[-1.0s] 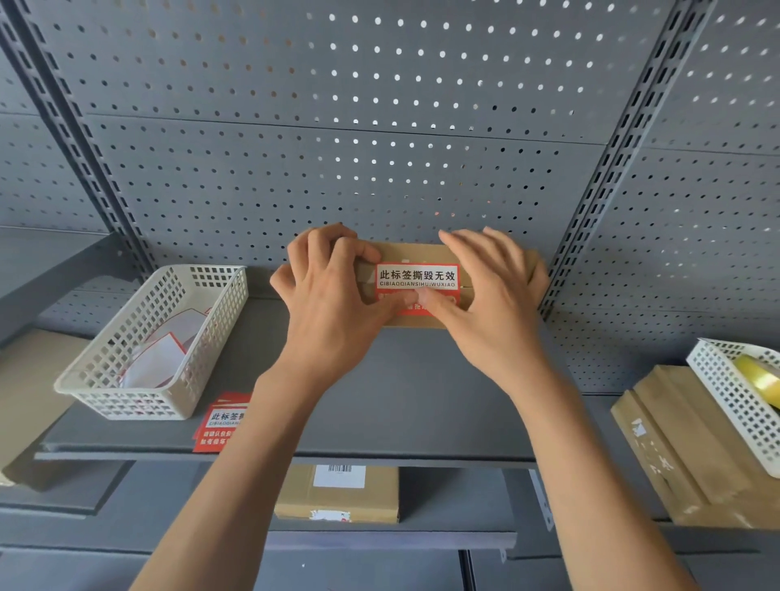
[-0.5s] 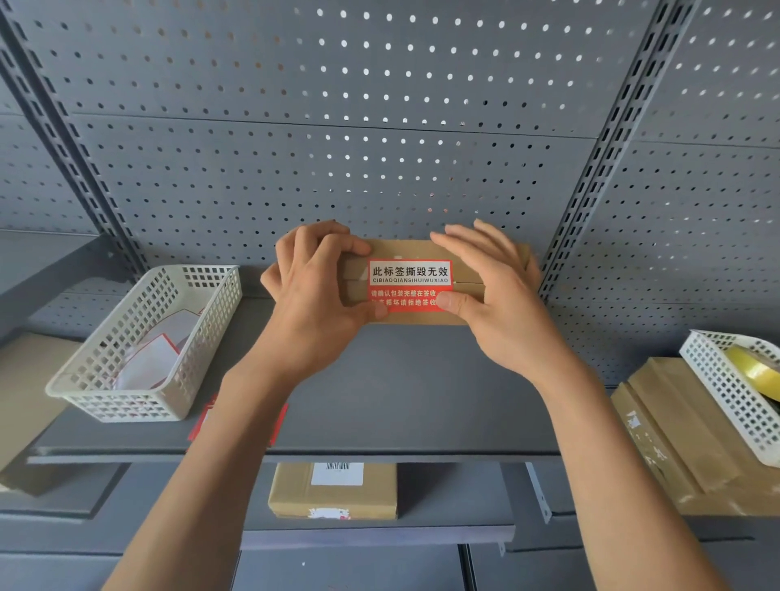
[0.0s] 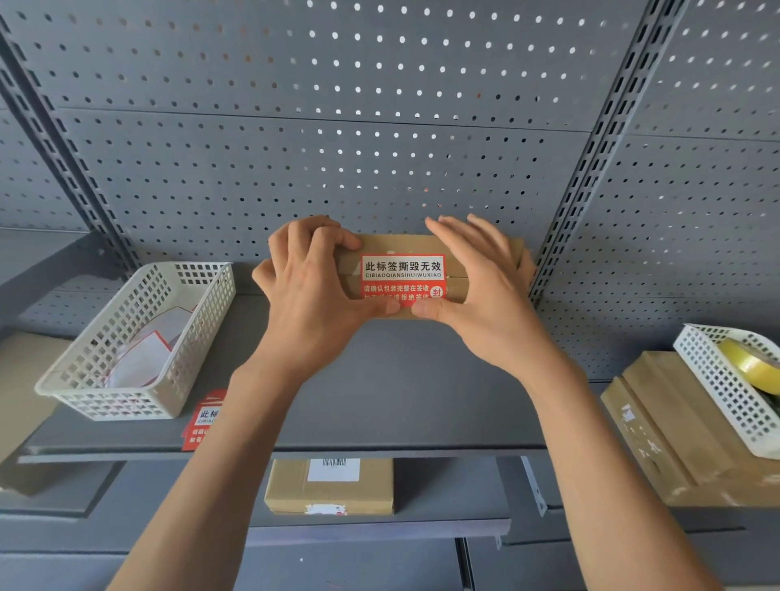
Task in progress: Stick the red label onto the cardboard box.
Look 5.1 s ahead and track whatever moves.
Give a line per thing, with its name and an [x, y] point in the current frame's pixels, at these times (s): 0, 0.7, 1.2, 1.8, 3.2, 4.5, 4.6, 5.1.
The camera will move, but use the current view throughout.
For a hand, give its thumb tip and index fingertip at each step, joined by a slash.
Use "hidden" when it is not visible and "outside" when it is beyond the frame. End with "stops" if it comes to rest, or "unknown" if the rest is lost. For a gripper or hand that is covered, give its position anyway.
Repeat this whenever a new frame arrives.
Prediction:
left hand: [407, 302]/[357, 241] [378, 251]/[359, 256] [360, 242]/[346, 239] [375, 299]/[351, 240] [389, 268]/[363, 254] [369, 243]/[338, 249] [391, 243]/[340, 247] [368, 248]/[342, 243]
right hand: [410, 303]/[429, 218] [430, 248]/[438, 231] [452, 240]/[441, 233] [435, 281]/[437, 238] [428, 265]/[439, 231] [433, 245]/[448, 243] [412, 250]/[446, 245] [445, 247]/[442, 242]

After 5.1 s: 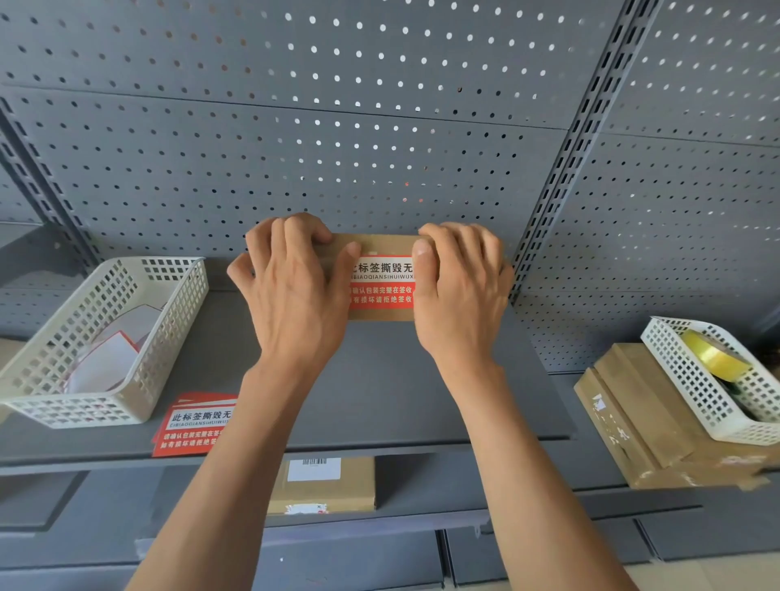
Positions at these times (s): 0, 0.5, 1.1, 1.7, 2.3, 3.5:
cardboard box with red label: [377, 277] [379, 278] [381, 277] [382, 279] [381, 279] [370, 327]
left hand: [349, 243]/[322, 238] [344, 266]/[336, 238] [392, 317]/[342, 244] [348, 300]/[343, 245] [362, 269]/[338, 245] [326, 379]/[326, 356]
right hand: [428, 242]/[425, 237] [426, 256]/[422, 232] [391, 297]/[411, 222] [431, 293]/[419, 224] [422, 261]/[422, 222] [430, 359]/[405, 330]

